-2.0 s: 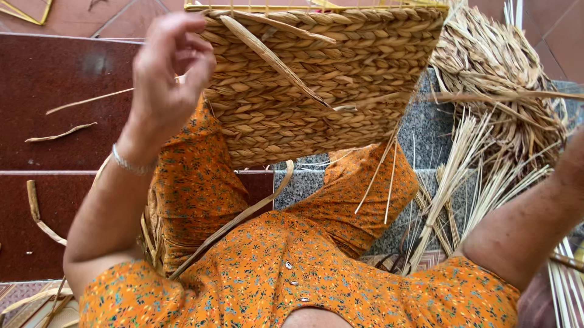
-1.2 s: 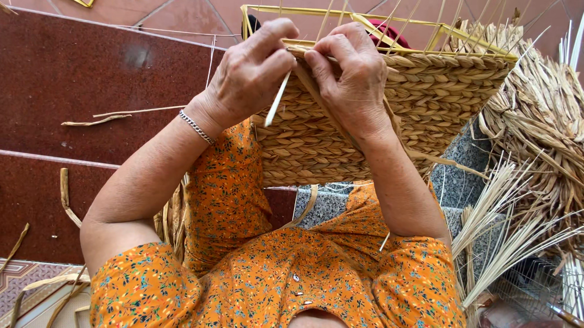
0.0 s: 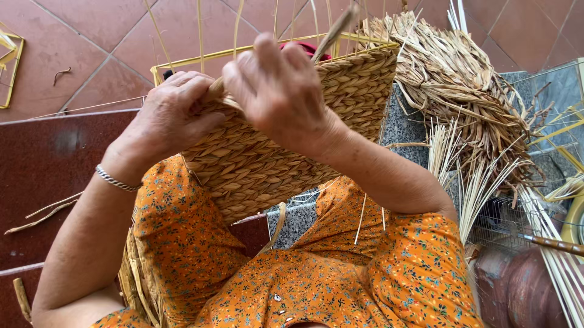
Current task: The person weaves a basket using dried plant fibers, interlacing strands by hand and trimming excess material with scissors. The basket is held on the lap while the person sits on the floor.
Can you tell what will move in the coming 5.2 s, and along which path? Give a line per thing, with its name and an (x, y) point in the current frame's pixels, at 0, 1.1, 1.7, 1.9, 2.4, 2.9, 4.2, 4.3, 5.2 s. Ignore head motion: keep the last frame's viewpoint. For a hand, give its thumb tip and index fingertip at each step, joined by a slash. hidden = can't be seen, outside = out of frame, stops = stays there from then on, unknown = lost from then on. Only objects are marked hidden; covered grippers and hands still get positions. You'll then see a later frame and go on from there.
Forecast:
woven fiber basket: (283, 128) (283, 123) (286, 124) (285, 129) (283, 126) (280, 128) (260, 125) (262, 124) (271, 120)
long dried fiber strand: (365, 149) (315, 174) (324, 170) (321, 170) (384, 158) (377, 159) (338, 107) (343, 111) (330, 107)
short thick dried fiber strand: (324, 46) (229, 96) (261, 78) (253, 74) (275, 50) (241, 120) (240, 97) (250, 105) hidden
left hand: (224, 116)/(215, 93) (212, 76)/(198, 47) (221, 87)/(223, 79) (229, 87)/(224, 82) (221, 82)/(221, 76) (218, 74)/(214, 73) (224, 113)/(215, 89) (234, 109)/(214, 91) (215, 75)/(201, 72)
right hand: (232, 77)/(233, 62) (228, 95)/(247, 99) (268, 83)/(277, 67) (264, 73)/(271, 57) (232, 87)/(233, 75) (229, 98)/(233, 83) (240, 83)/(241, 77) (246, 80)/(261, 78) (237, 97)/(258, 96)

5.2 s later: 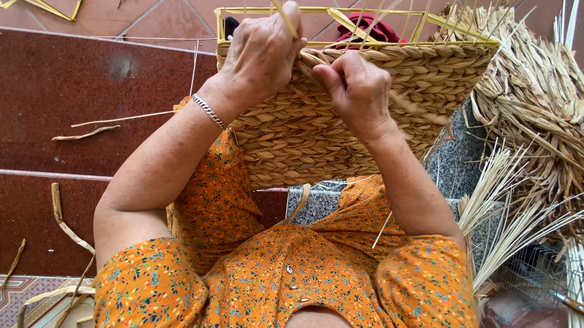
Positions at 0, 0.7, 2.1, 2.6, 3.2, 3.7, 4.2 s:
long dried fiber strand: (411, 108) (336, 62) (335, 83) (337, 74) (483, 78) (454, 73) (444, 115)
left hand: (303, 38)/(292, 31) (304, 50)/(316, 31) (317, 30)/(310, 20) (322, 37)/(332, 15) (353, 74)/(340, 45) (323, 66)/(321, 64) (337, 28)/(331, 7)
right hand: (317, 68)/(337, 73) (351, 65)/(356, 64) (334, 64)/(344, 73) (344, 84)/(351, 74) (355, 55)/(360, 45) (343, 45)/(366, 45) (348, 61)/(362, 62)

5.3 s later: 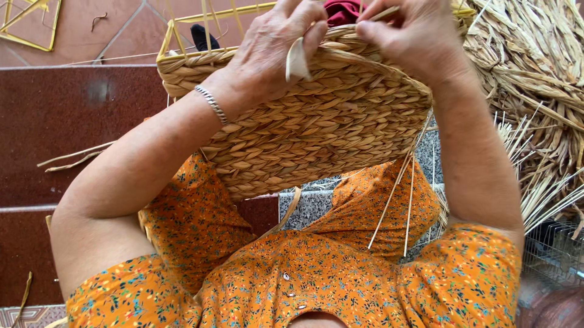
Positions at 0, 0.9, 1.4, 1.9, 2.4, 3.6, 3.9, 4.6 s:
long dried fiber strand: (388, 71) (349, 85) (411, 79) (402, 106) (329, 79) (327, 83) (327, 83) hidden
left hand: (324, 33)/(317, 24) (315, 36)/(310, 32) (309, 49)/(306, 44) (309, 67)/(317, 54) (286, 53)/(297, 34) (302, 43)/(302, 38) (299, 48)/(298, 43) (297, 44)/(290, 41)
right hand: (355, 22)/(354, 21) (364, 85)/(366, 78) (504, 105)/(506, 104) (426, 87)/(457, 74) (321, 68)/(332, 71) (311, 68)/(312, 45) (314, 66)/(325, 44) (310, 62)/(314, 46)

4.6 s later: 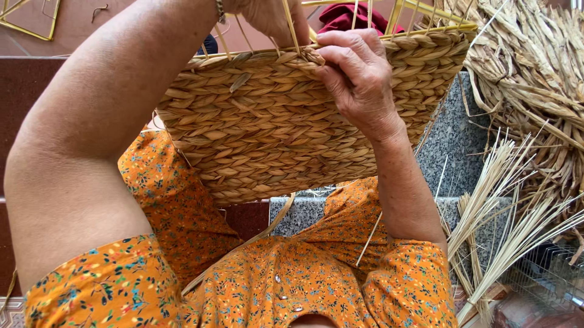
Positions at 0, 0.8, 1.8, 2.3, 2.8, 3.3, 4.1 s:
woven fiber basket: (303, 109) (301, 111) (299, 111) (300, 114) (298, 117) (295, 118) (294, 110)
left hand: (300, 51)/(293, 47) (296, 45)/(286, 41) (315, 47)/(328, 19) (328, 7)/(318, 3) (367, 60)/(362, 56) (357, 60)/(357, 53) unknown
right hand: (313, 68)/(318, 53) (330, 62)/(327, 43) (320, 32)/(319, 43) (334, 15)/(362, 39) (383, 70)/(398, 69) (371, 80)/(384, 80) (373, 21)/(371, 17)

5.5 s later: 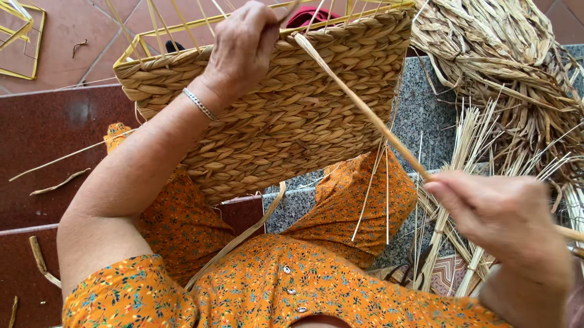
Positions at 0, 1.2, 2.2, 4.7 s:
woven fiber basket: (274, 102) (268, 103) (264, 101) (267, 114)
long tan fiber strand: (374, 118) (339, 134) (354, 123) hidden
left hand: (277, 27)/(274, 28) (300, 40)/(297, 28) (306, 14)/(322, 6) (125, 99)/(127, 100)
right hand: (426, 191)/(430, 185) (315, 40)/(316, 21) (326, 95)/(328, 88) (357, 127)/(362, 129)

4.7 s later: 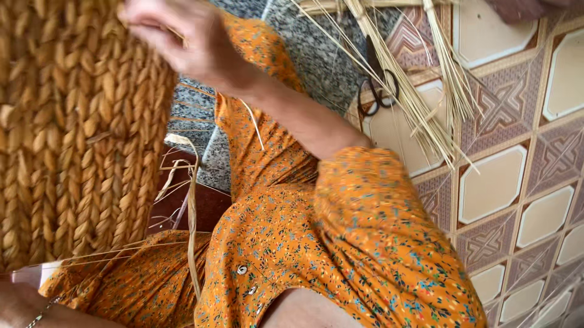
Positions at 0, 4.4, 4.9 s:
woven fiber basket: (78, 128) outside outside
black metal scissors: (376, 77) (58, 94) (21, 121)
right hand: (147, 34)/(155, 30) (59, 138)/outside (36, 159)/outside

